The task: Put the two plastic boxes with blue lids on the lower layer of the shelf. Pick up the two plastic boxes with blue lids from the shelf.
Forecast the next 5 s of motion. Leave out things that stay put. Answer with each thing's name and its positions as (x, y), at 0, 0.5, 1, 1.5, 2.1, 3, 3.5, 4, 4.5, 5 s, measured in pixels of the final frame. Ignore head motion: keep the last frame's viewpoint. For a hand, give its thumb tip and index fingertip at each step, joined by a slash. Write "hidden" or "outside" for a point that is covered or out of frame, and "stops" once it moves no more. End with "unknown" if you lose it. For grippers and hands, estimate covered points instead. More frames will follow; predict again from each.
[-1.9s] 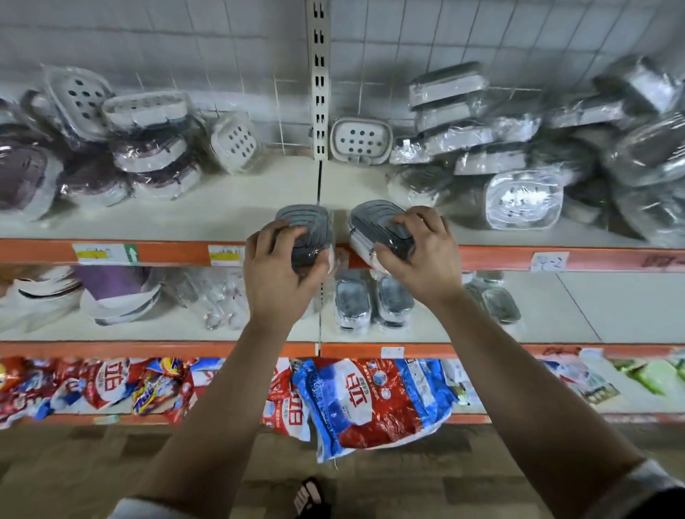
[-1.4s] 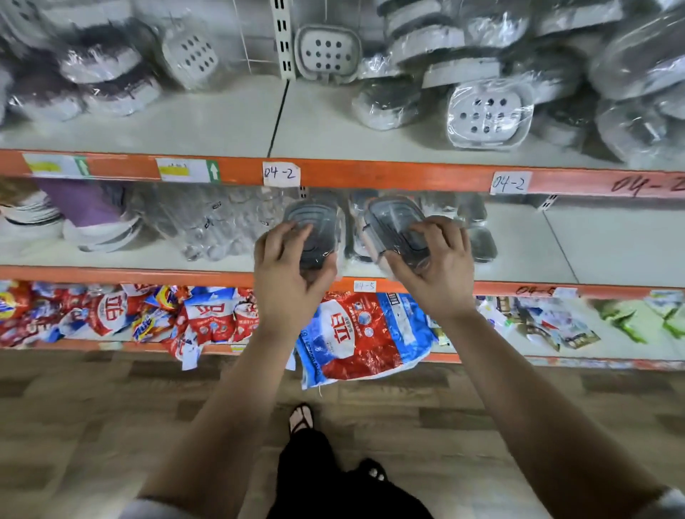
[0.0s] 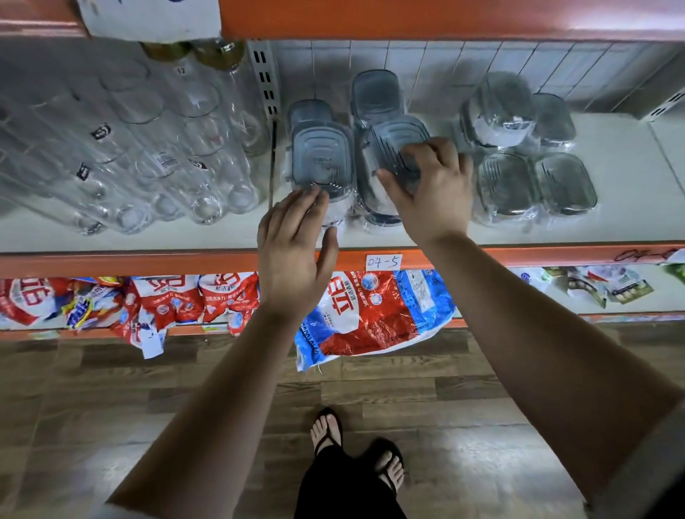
left hand: (325, 224)/(318, 193) (329, 240)/(327, 220) (302, 242)/(299, 213) unknown
right hand: (383, 170)/(406, 158) (404, 191)/(416, 171) (535, 152)/(485, 179) unknown

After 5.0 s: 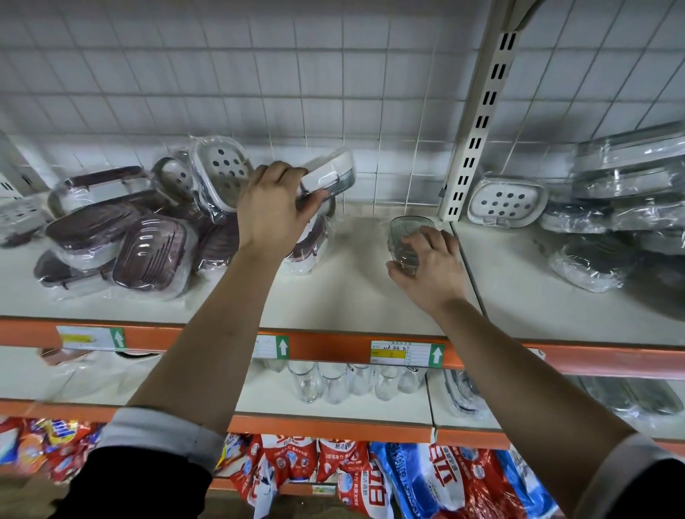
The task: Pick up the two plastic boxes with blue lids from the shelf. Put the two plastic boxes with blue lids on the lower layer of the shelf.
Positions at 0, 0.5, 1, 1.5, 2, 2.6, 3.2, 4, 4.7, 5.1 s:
transparent plastic box with white base: (410, 242) (442, 246) (450, 251) (481, 263) (620, 338) outside (619, 421) (640, 416) (623, 383) (622, 383)
plastic box with blue lid: (321, 177) (369, 253) (383, 265) (394, 265) (518, 333) (614, 467) (505, 379) (486, 371) stops
left hand: (319, 191)/(298, 177) (358, 236)/(342, 223) (373, 262)/(354, 252) (419, 288)/(392, 262) (564, 368)/(509, 330) outside/(610, 459) (537, 404)/(500, 376) (566, 407)/(554, 378) (609, 433)/(591, 410) (625, 439)/(608, 417)
right hand: (389, 266)/(406, 242) (423, 270)/(443, 247) (431, 275)/(447, 250) (472, 281)/(479, 259) (640, 376)/(617, 330) outside (618, 447)/(619, 423) (637, 440)/(639, 419) (616, 401)/(615, 376) (672, 427)/(652, 404)

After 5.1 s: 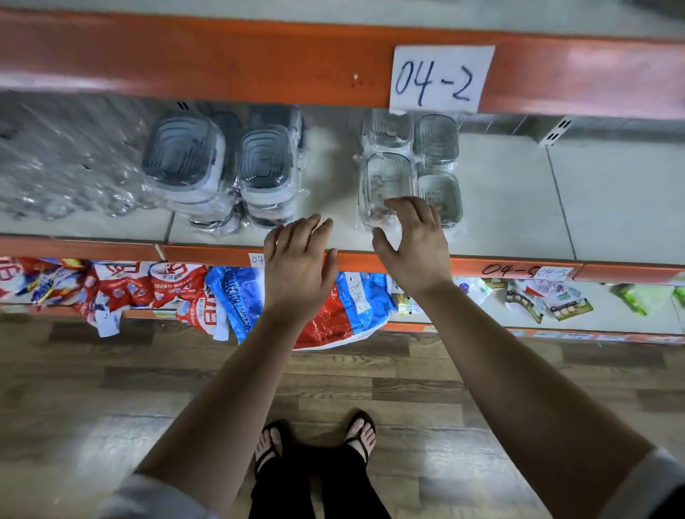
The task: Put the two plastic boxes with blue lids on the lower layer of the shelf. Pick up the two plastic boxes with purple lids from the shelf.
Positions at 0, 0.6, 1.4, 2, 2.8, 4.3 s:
left hand: (327, 245)/(321, 222) (160, 201)/(157, 185) outside outside outside outside
right hand: (378, 229)/(385, 206) (262, 150)/(280, 141) outside outside outside outside

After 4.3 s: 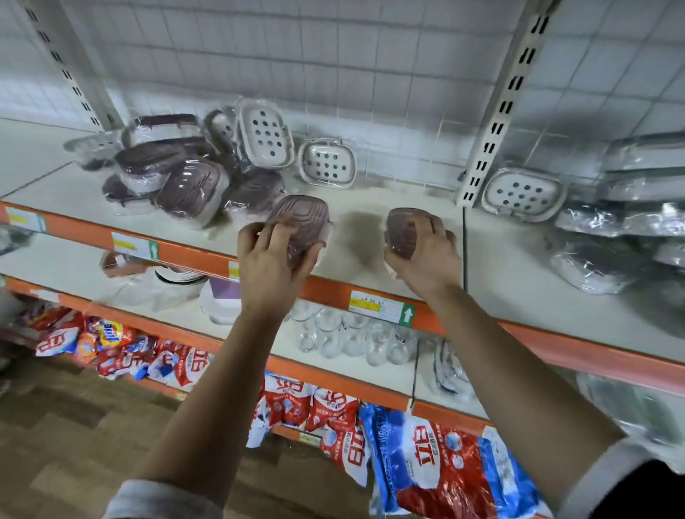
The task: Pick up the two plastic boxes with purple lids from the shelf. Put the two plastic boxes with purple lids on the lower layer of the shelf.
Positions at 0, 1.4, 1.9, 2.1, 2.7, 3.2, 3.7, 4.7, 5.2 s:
plastic box with purple lid: (408, 235) outside outside outside outside outside outside outside outside
plastic box with purple lid: (299, 225) outside outside outside outside outside stops
left hand: (317, 241)/(292, 236) outside outside outside outside outside outside outside outside
right hand: (386, 248)/(410, 221) outside outside outside outside outside outside outside outside

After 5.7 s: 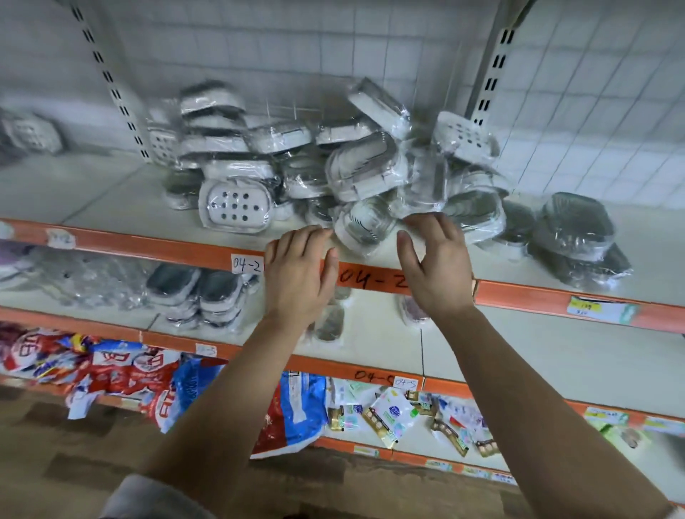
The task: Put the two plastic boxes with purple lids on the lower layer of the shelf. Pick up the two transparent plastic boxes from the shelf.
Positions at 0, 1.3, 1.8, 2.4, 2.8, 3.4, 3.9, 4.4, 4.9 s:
transparent plastic box with white base: (236, 205) (240, 204) (231, 217) (227, 214) (258, 206) (251, 222) (267, 218) (268, 217) (268, 225)
transparent plastic box with white base: (239, 168) (239, 168) (239, 168) (239, 168) (239, 168) (239, 168) (239, 174) (244, 181) (248, 197)
left hand: (328, 248)/(323, 235) (209, 202)/(209, 183) (202, 202)/(201, 184) (194, 212)/(193, 193) (193, 213)/(194, 196) (203, 209)/(204, 193) (227, 182)/(222, 174) (234, 191)/(220, 179) (243, 217)/(228, 189)
right hand: (405, 232)/(405, 224) (258, 197)/(274, 181) (258, 203)/(265, 205) (246, 203)/(259, 220) (256, 182)/(275, 176) (232, 239)/(253, 217) (256, 232)/(280, 216) (261, 228)/(280, 217) (260, 235)/(280, 223)

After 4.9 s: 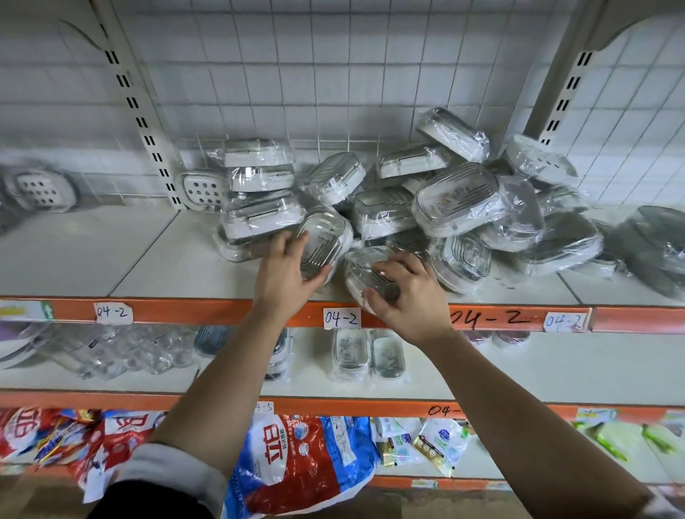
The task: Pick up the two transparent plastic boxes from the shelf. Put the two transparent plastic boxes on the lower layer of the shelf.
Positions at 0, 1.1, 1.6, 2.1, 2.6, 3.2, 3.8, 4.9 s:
transparent plastic box with white base: (374, 276) (499, 365) (471, 393) (432, 341) (419, 319) (425, 317) stops
transparent plastic box with white base: (322, 242) (397, 341) (402, 391) (373, 355) (372, 359) (436, 370) (435, 354) (502, 400)
left hand: (329, 266)/(302, 236) (405, 360)/(364, 332) (409, 404)/(373, 380) (381, 366)/(356, 350) (380, 368)/(358, 355) (441, 377)/(421, 363) (449, 362)/(424, 356) (429, 398)/(411, 385)
right hand: (369, 288)/(374, 269) (507, 394)/(500, 361) (473, 408)/(472, 390) (427, 348)/(433, 345) (415, 324)/(419, 319) (480, 385)/(479, 380) (482, 386)/(482, 379) (516, 385)/(500, 375)

